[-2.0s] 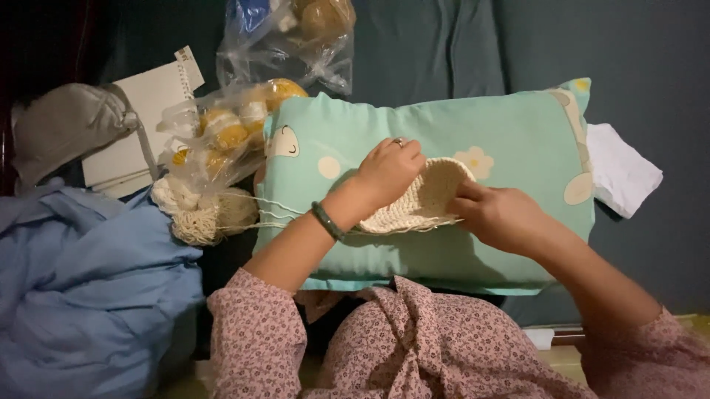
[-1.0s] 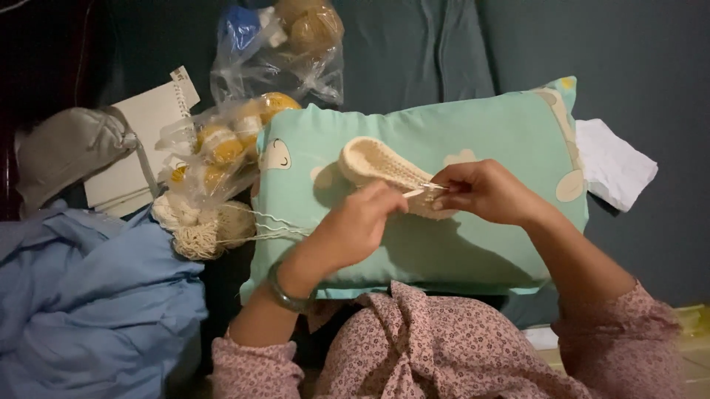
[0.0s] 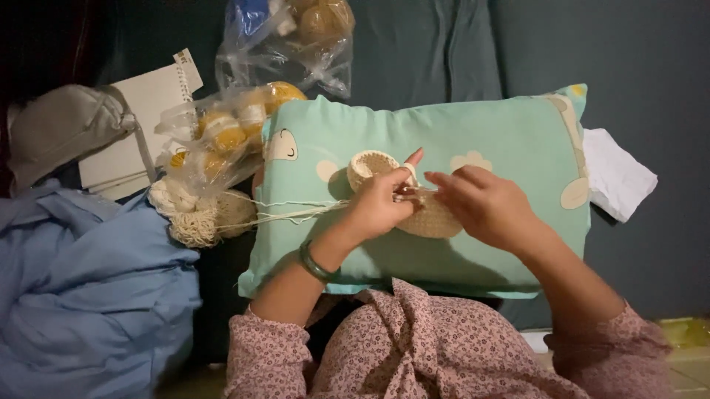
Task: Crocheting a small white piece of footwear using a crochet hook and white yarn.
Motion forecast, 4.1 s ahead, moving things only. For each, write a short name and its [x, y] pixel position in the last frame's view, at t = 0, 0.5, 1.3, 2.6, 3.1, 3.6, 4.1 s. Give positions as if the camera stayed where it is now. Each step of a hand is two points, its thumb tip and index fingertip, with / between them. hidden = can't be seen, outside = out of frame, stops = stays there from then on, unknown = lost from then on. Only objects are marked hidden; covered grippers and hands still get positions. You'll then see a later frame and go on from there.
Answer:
white crocheted slipper: [416, 207] [413, 206] [389, 174] [419, 194] [406, 184] [402, 177] [416, 208]
metal crochet hook: [419, 190] [416, 200] hidden [437, 204] [424, 201] [434, 198] [438, 193]
left hand: [415, 206]/[417, 192] [407, 211]/[416, 205] [411, 187]/[425, 152] [415, 215]/[407, 204] [410, 214]/[416, 207] [433, 209]/[434, 194] [416, 208]/[413, 199]
right hand: [445, 192]/[434, 177] [454, 201]/[433, 194] [454, 204]/[420, 188] [457, 209]/[449, 207] [457, 212]/[437, 201] [446, 203]/[443, 192] [460, 197]/[454, 194]

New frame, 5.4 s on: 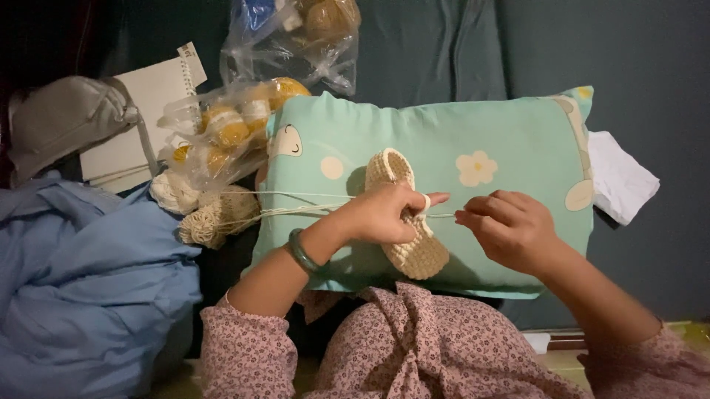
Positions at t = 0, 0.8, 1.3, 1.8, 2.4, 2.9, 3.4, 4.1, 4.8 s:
white crocheted slipper: [408, 222] [420, 219] [415, 219] [394, 190] [388, 170] [434, 174] [415, 201] [416, 181] [412, 219]
metal crochet hook: [442, 216] [438, 216] [415, 203] [415, 204] hidden hidden [440, 215] stops
left hand: [406, 235]/[400, 227] [411, 233]/[406, 226] [413, 225]/[415, 208] [409, 215]/[407, 210] [407, 186]/[420, 153] [426, 202]/[414, 197] [404, 218]/[407, 214] [437, 216]/[437, 206] [406, 230]/[402, 222]
right hand: [465, 214]/[463, 219] [458, 222]/[450, 206] [452, 213]/[424, 201] [463, 212]/[426, 201] [443, 205]/[417, 192] [445, 197]/[434, 189] [465, 224]/[454, 217] [449, 213]/[456, 201] [465, 213]/[459, 214]

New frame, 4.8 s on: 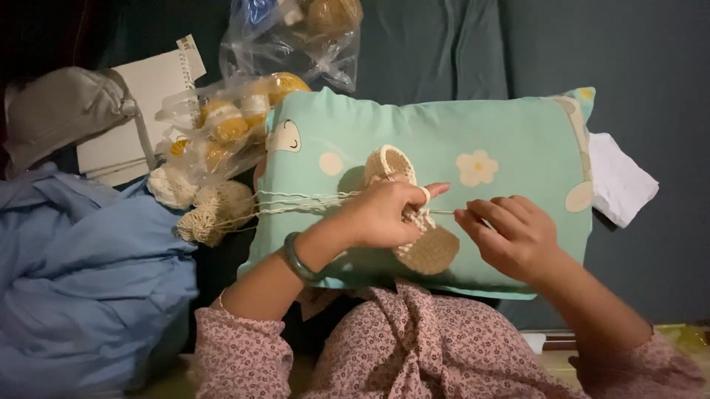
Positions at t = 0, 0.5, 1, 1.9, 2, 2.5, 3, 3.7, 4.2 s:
white crocheted slipper: [413, 219] [417, 238] [419, 215] [432, 170] [430, 181] [414, 173] [422, 212] [405, 239] [424, 228]
metal crochet hook: [444, 213] [453, 228] [424, 212] [422, 186] [415, 190] [427, 191] [440, 193] [450, 224] [424, 211]
left hand: [407, 231]/[402, 222] [412, 246]/[414, 240] [418, 228]/[421, 218] [424, 194]/[419, 188] [419, 200]/[412, 197] [427, 203]/[426, 210] [417, 215]/[413, 199] [398, 238]/[396, 232] [415, 232]/[415, 226]
right hand: [465, 214]/[460, 215] [477, 228]/[470, 226] [468, 217]/[446, 214] [443, 193]/[435, 187] [454, 196]/[430, 184] [459, 209]/[450, 201] [455, 196]/[452, 190] [477, 219]/[476, 226] [457, 218]/[435, 207]

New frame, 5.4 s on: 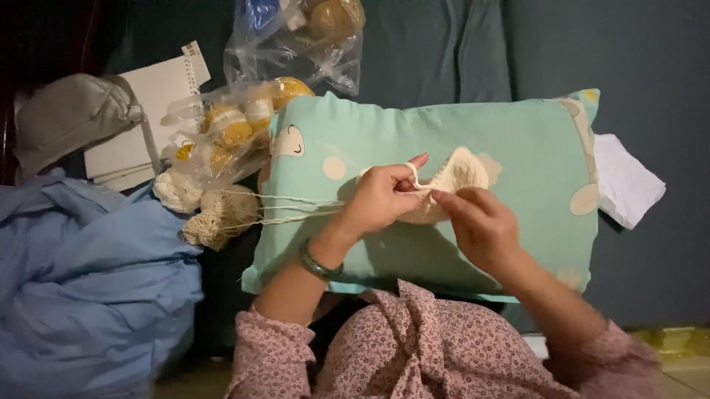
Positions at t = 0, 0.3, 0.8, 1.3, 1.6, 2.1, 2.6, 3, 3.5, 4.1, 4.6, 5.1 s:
white crocheted slipper: [435, 188] [422, 205] [432, 178] [422, 225] [412, 241] [427, 230] [423, 218] [405, 184] [439, 186] [444, 176] [428, 215] [418, 230]
metal crochet hook: [419, 193] [433, 201] [432, 200] [447, 211] [449, 223] [438, 219] [421, 211] [420, 203] [418, 195] [433, 198] [447, 200] [448, 216]
left hand: [423, 201]/[415, 193] [419, 204]/[424, 204] [433, 208]/[432, 193] [413, 233]/[411, 225] [412, 238]/[411, 237] [412, 234]/[414, 229] [415, 221]/[416, 212] [418, 205]/[426, 199] [416, 205]/[403, 205] [434, 203]/[437, 202] [416, 220]/[424, 210] [402, 225]/[404, 224]
right hand: [450, 203]/[436, 193] [473, 217]/[446, 206] [445, 202]/[449, 199] [477, 211]/[460, 208] [483, 218]/[474, 223] [456, 226]/[437, 205] [468, 217]/[444, 211] [458, 214]/[430, 202] [449, 207]/[434, 194] [456, 212]/[462, 209] [466, 203]/[462, 199] [476, 219]/[466, 217]

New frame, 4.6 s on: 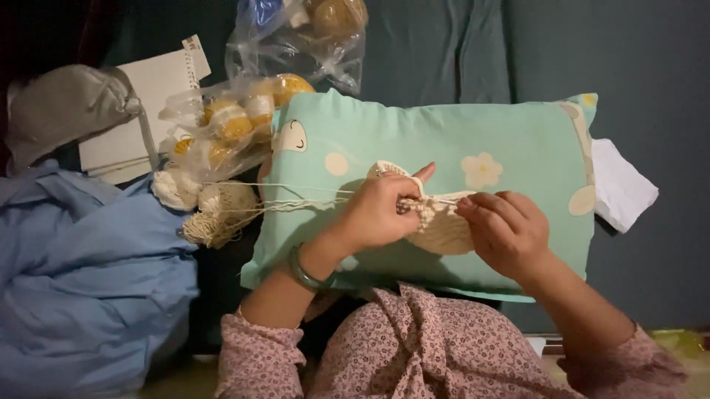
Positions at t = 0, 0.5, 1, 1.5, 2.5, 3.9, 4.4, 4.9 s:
white crocheted slipper: [427, 216] [417, 232] [413, 249] [419, 256] [411, 252] stops
metal crochet hook: [446, 202] [446, 217] [450, 229] [459, 235] [456, 240] [445, 221] [452, 221] [452, 223]
left hand: [415, 221]/[423, 211] [400, 226]/[403, 225] [396, 235]/[408, 242] [437, 255]/[418, 251] [417, 256]/[420, 252] [427, 241]/[416, 228] [425, 243]/[416, 234] [426, 247]/[415, 235]
right hand: [465, 205]/[460, 200] [474, 221]/[464, 218] [473, 225]/[482, 235] [484, 233]/[484, 232] [480, 238]/[477, 235] [455, 232]/[454, 223] [467, 224]/[465, 219] [468, 229]/[465, 223]

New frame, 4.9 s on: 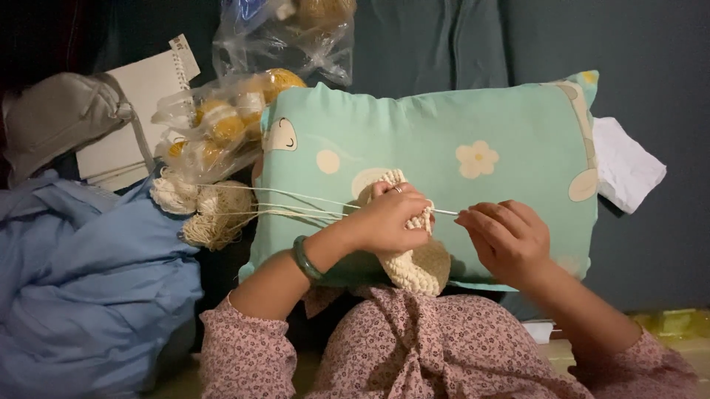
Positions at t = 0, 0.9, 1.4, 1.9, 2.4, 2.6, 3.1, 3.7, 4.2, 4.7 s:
white crocheted slipper: [410, 244] [410, 246] [415, 246] [414, 247] [414, 248] [412, 248] [408, 245] [428, 238] [428, 215] [435, 220]
metal crochet hook: [447, 213] [448, 226] [444, 216] [448, 217] [450, 218] [451, 221] [453, 228] [436, 207] [434, 207] [416, 217]
left hand: [423, 238]/[412, 226] [424, 246]/[412, 231] [425, 239]/[414, 227] [422, 243]/[409, 231] [423, 244]/[408, 231] [425, 247]/[408, 233] [417, 250]/[408, 238] [433, 233]/[424, 217] [414, 216]/[420, 200] [418, 216]/[438, 200]
right hand: [464, 218]/[460, 212] [469, 234]/[467, 229] [457, 228]/[455, 218] [467, 218]/[464, 217] [472, 217]/[464, 222] [472, 218]/[469, 222] [479, 223]/[472, 228] [442, 214]/[433, 200] [468, 216]/[449, 202] [484, 230]/[444, 210]

